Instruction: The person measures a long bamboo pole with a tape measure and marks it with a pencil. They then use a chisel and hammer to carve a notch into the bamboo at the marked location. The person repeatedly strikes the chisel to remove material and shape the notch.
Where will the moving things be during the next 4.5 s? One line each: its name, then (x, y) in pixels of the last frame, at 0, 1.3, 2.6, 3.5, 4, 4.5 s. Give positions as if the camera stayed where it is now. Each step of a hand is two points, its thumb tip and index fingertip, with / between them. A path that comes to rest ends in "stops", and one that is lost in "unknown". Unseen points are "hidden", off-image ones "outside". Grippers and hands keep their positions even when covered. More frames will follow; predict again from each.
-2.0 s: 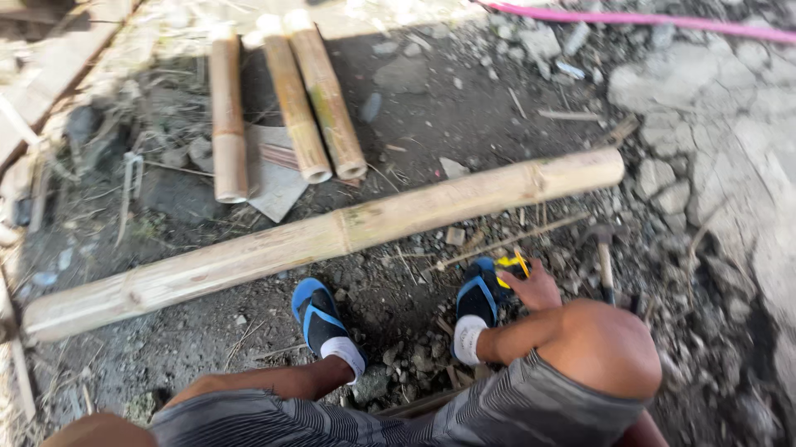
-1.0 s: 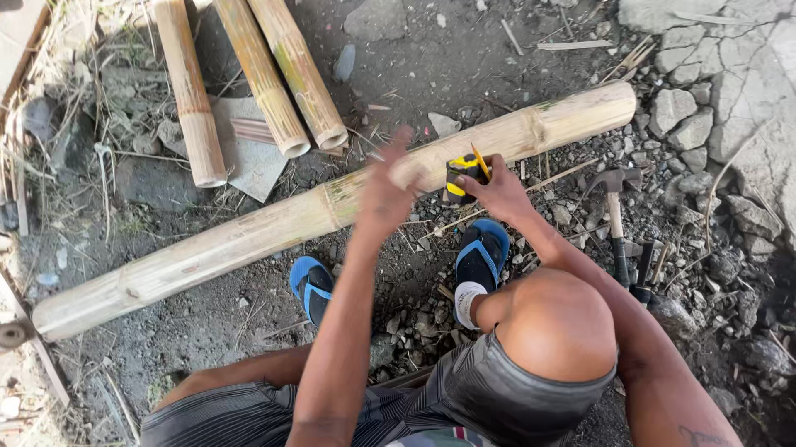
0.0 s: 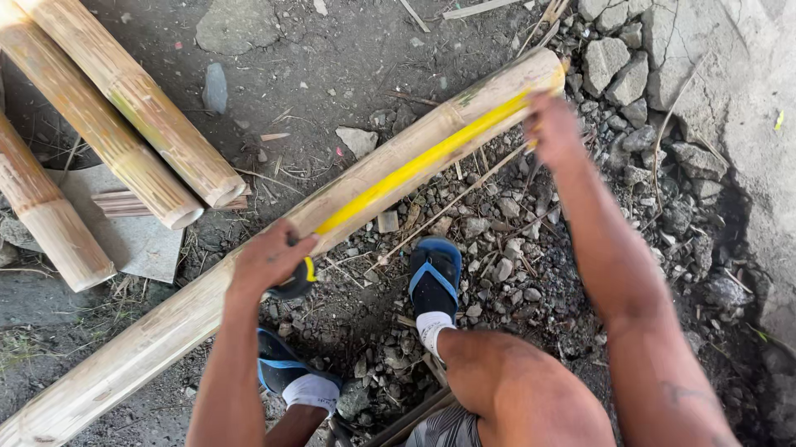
yellow and black tape measure: (294, 278) (316, 254) (318, 256) (322, 255) (299, 272) (222, 331)
yellow pencil: (534, 140) (474, 147) (461, 150) (438, 163) (430, 173) (367, 208)
left hand: (315, 245)/(295, 237) (301, 223)/(294, 222) (302, 224)/(294, 222) (314, 219)/(301, 216) (294, 238)/(282, 234) (213, 296)/(202, 296)
right hand: (526, 108)/(522, 109) (452, 146)/(445, 141) (435, 153)/(439, 155) (416, 158)/(407, 150) (408, 172)/(398, 162) (342, 217)/(338, 210)

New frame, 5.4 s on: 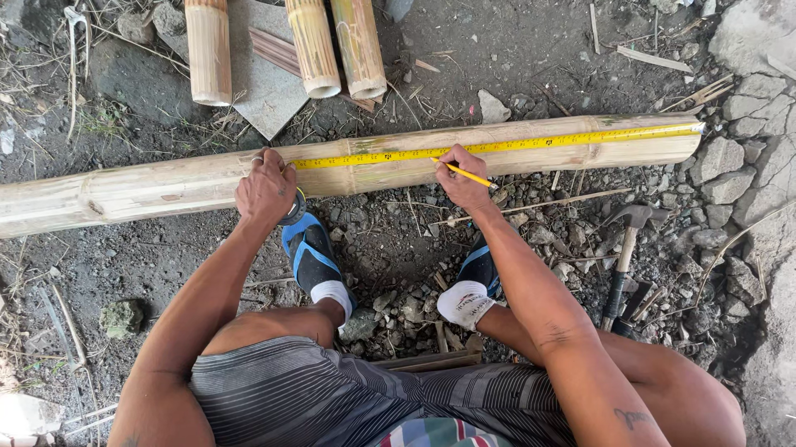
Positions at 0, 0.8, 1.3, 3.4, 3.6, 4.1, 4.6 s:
yellow and black tape measure: (291, 206) (294, 207) (304, 205) hidden (43, 243) (121, 238) (135, 238)
yellow pencil: (465, 174) (470, 176) (438, 178) (198, 166) (300, 117) (427, 134) (242, 207)
long pale bamboo pole: (346, 166) (346, 166) (346, 166) (346, 166) (352, 141) (435, 145) (372, 138)
right hand: (440, 162)/(446, 161) (445, 167)/(450, 168) (409, 171)/(417, 170) (175, 169)/(178, 160) (286, 149)/(284, 115) (428, 177)/(409, 125) (229, 198)/(227, 185)

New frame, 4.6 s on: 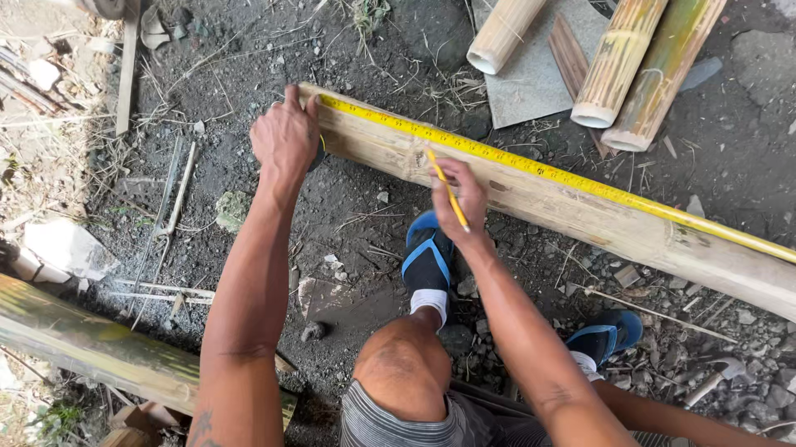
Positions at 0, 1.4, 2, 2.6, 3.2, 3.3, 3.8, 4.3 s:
yellow and black tape measure: (312, 150) (304, 191) (417, 187) (367, 169) (334, 156) (334, 159) (300, 142) (307, 144)
yellow pencil: (448, 191) (578, 195) (609, 220) (573, 194) (448, 175) (437, 168) (373, 144) (369, 133)
left hand: (316, 99)/(292, 92) (368, 189)/(358, 177) (468, 190)/(453, 186) (415, 159)/(403, 149) (364, 123)/(341, 106) (361, 123)/(338, 106) (325, 106)/(297, 90) (330, 107)/(302, 91)
right hand: (443, 177)/(444, 161) (557, 197)/(565, 193) (587, 215)/(596, 221) (553, 190)/(558, 182) (427, 154)/(426, 147) (417, 152)/(416, 138) (354, 133)/(360, 128) (350, 123)/(357, 123)

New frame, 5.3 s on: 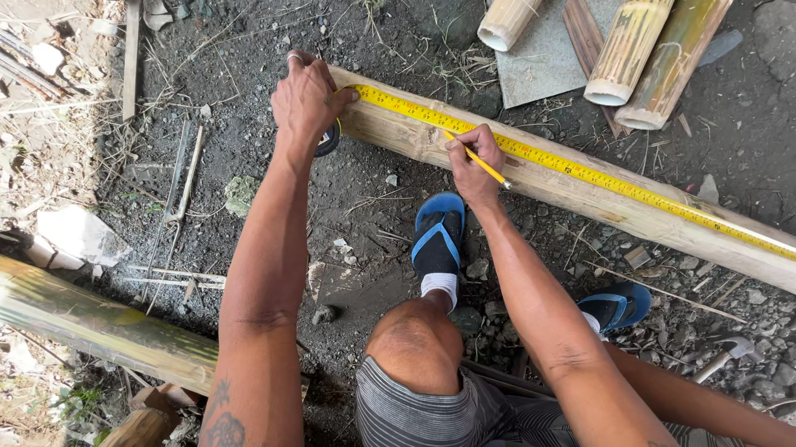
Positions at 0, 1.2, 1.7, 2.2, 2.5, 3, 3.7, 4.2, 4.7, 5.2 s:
yellow and black tape measure: (325, 138) (323, 138) (321, 138) (320, 139) (322, 138) (321, 140) (320, 140) (334, 150) (405, 266) (408, 266)
yellow pencil: (478, 160) (488, 173) (487, 170) (473, 162) (470, 161) (470, 163) (471, 163) (502, 224) (656, 294) (612, 272)
left hand: (354, 101)/(326, 88) (353, 101)/(325, 90) (353, 101)/(323, 87) (352, 100)/(324, 91) (353, 101)/(324, 91) (353, 101)/(324, 91) (352, 101)/(324, 92) (358, 114)/(343, 103) (447, 277)/(437, 264) (440, 271)/(432, 268)
right hand: (453, 140)/(460, 143) (468, 152)/(475, 150) (463, 150)/(472, 152) (453, 144)/(461, 146) (448, 144)/(456, 146) (448, 145)/(455, 148) (449, 146)/(455, 152) (488, 211)/(482, 220) (666, 278)/(654, 272) (623, 260)/(606, 245)

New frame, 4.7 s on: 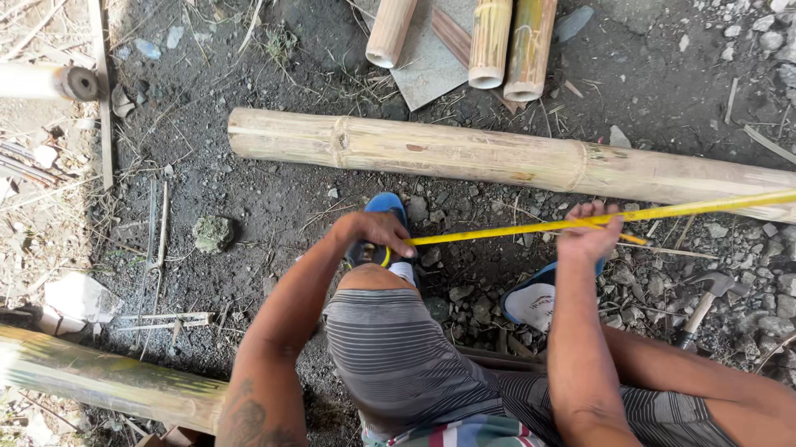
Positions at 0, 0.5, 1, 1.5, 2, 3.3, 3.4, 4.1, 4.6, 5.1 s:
yellow and black tape measure: (369, 253) (375, 255) (338, 273) (337, 264) (365, 264) stops
yellow pencil: (614, 233) (556, 214) (458, 215) (456, 203) (542, 220) (556, 160) stops
long pale bamboo pole: (577, 168) (577, 168) (577, 168) (577, 168) (595, 172) (738, 170) (730, 176) stops
short tan bamboo tube: (397, 15) (397, 15) (397, 15) (397, 15) (397, 15) (397, 15) (397, 15) (448, 26) (461, 47) (540, 80)
left hand: (409, 254)/(404, 250) (404, 252)/(401, 256) (351, 246)/(343, 242) (337, 238)/(328, 237) (237, 120)/(238, 130) (378, 117)/(372, 126) (381, 93)/(362, 86) (467, 81)/(435, 66) (498, 100)/(443, 30) (548, 157)/(529, 71)
right hand: (619, 217)/(606, 213) (561, 200)/(543, 192) (453, 200)/(427, 220) (452, 187)/(430, 198) (555, 202)/(544, 194) (530, 188)/(551, 133) (529, 188)/(549, 133) (525, 189)/(545, 134) (525, 187)/(547, 132) (527, 180)/(553, 127)

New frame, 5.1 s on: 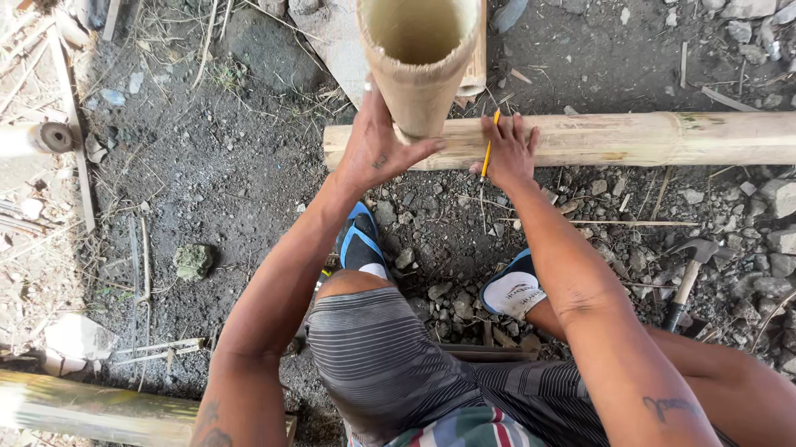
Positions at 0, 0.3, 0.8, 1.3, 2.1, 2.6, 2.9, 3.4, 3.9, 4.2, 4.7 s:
yellow pencil: (490, 144) (452, 146) (453, 133) (454, 142) (456, 137) hidden hidden hidden (520, 164) hidden hidden
short tan bamboo tube: (420, 72) (457, 63) (393, 68) (415, 95) (419, 86) (461, 78) (475, 109) (409, 116) (441, 98) (459, 111) (459, 129)
left hand: (445, 144)/(400, 66) (506, 112)/(469, 9) (466, 127)/(444, 49) (502, 114)/(464, 57) (497, 127)/(447, 51) (505, 141)/(441, 4) (493, 148)/(444, 4) (457, 155)/(380, 1) (472, 124)/outside (468, 148)/outside (474, 140)/(419, 7)
right hand: (472, 171)/(485, 116) (435, 157)/(444, 123) (435, 150)/(443, 119) (437, 158)/(444, 126) (440, 156)/(444, 120) (446, 153)/(457, 129) (451, 159)/(462, 134) (442, 149)/(454, 121) (478, 173)/(481, 163) (434, 212)/(431, 203) (421, 188)/(418, 182)

